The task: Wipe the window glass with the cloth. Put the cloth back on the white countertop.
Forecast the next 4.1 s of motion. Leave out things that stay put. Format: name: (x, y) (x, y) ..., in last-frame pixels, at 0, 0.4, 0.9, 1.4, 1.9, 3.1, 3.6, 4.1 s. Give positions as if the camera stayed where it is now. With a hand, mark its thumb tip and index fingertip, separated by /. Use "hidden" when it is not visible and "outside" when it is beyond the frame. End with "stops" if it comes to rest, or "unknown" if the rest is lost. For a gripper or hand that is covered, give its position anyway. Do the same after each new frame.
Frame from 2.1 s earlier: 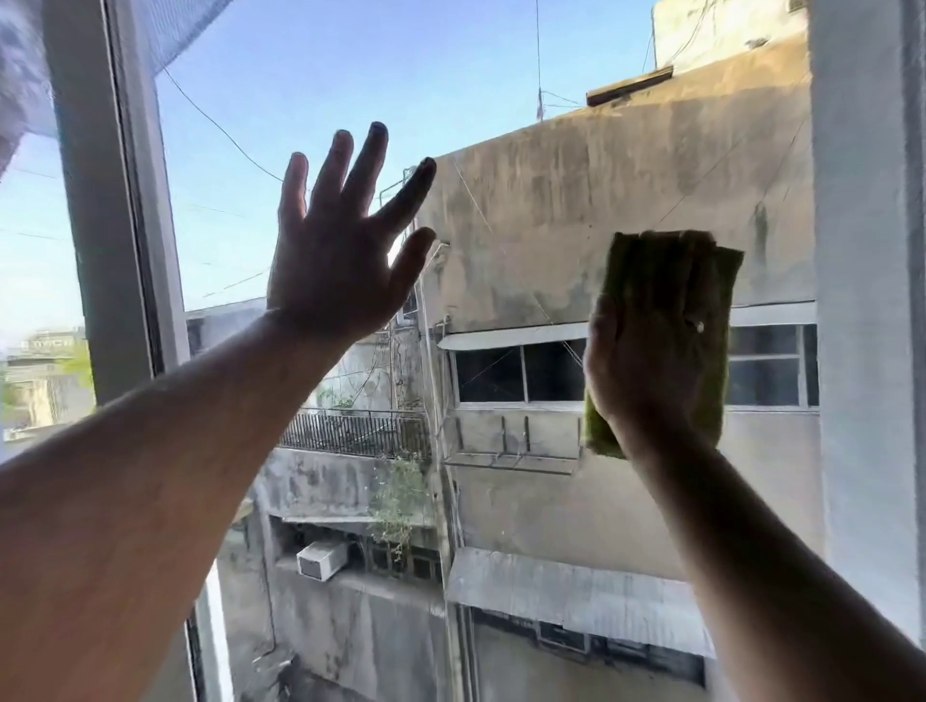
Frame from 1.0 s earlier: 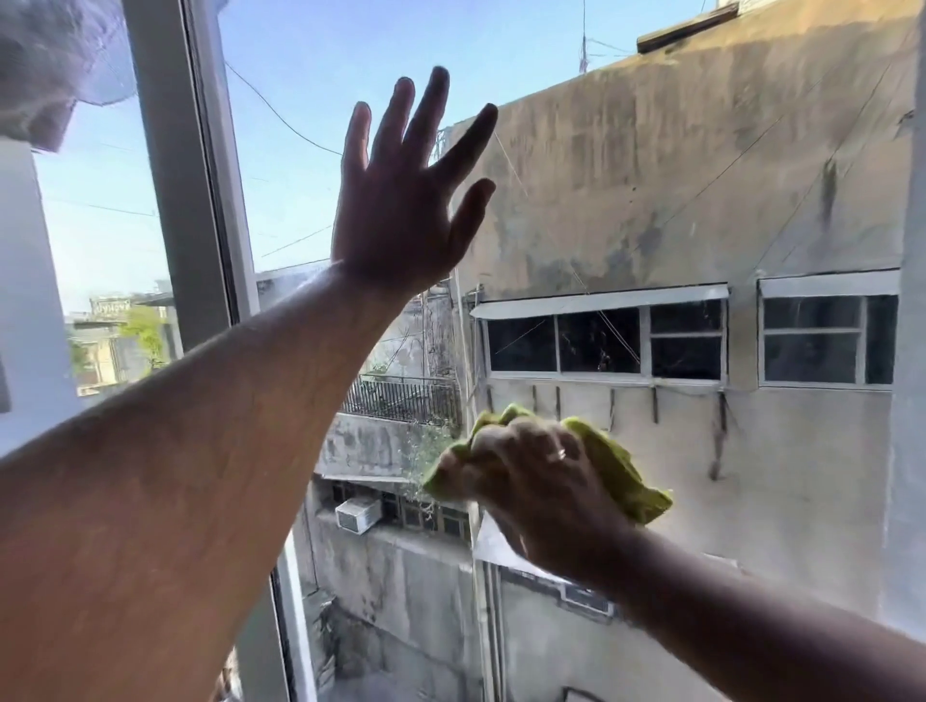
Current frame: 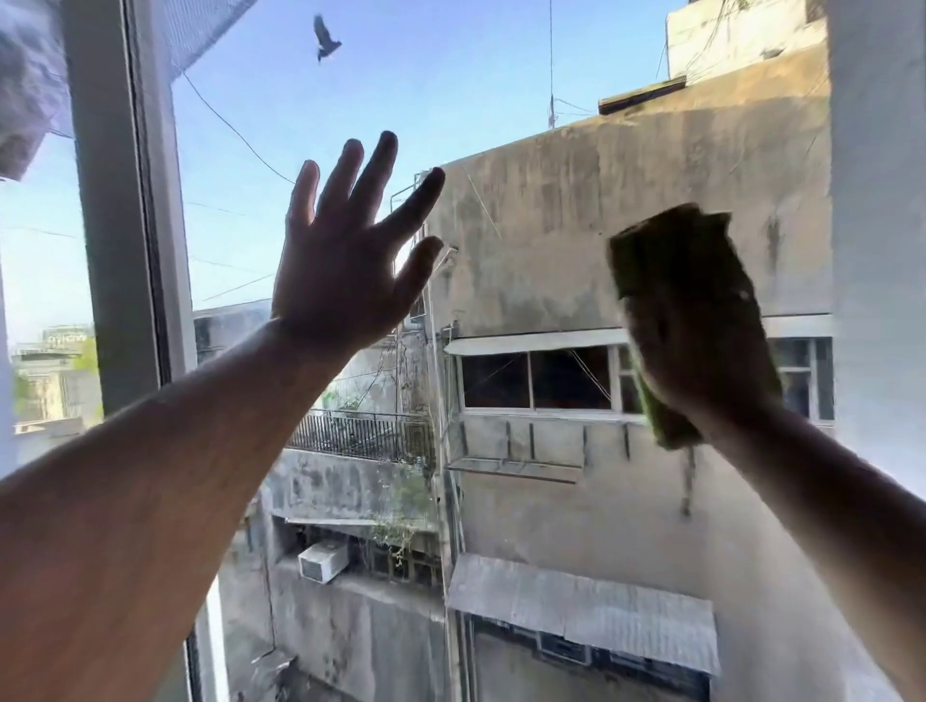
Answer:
folded green cloth: (690, 321) (554, 499) (555, 422) (701, 368) (833, 333) (544, 601) (574, 632) outside
left hand: (432, 237)/(428, 173) (462, 257)/(457, 179) (491, 273)/(484, 202) (494, 275)/(489, 207) (489, 277)/(485, 206) (461, 367)/(454, 312) (521, 629)/(507, 608) outside
right hand: (625, 292)/(633, 243) (497, 543)/(455, 493) (496, 414)/(473, 357) (667, 325)/(681, 260) (796, 283)/(847, 229) (512, 654)/(456, 602) (529, 631)/(557, 506) outside

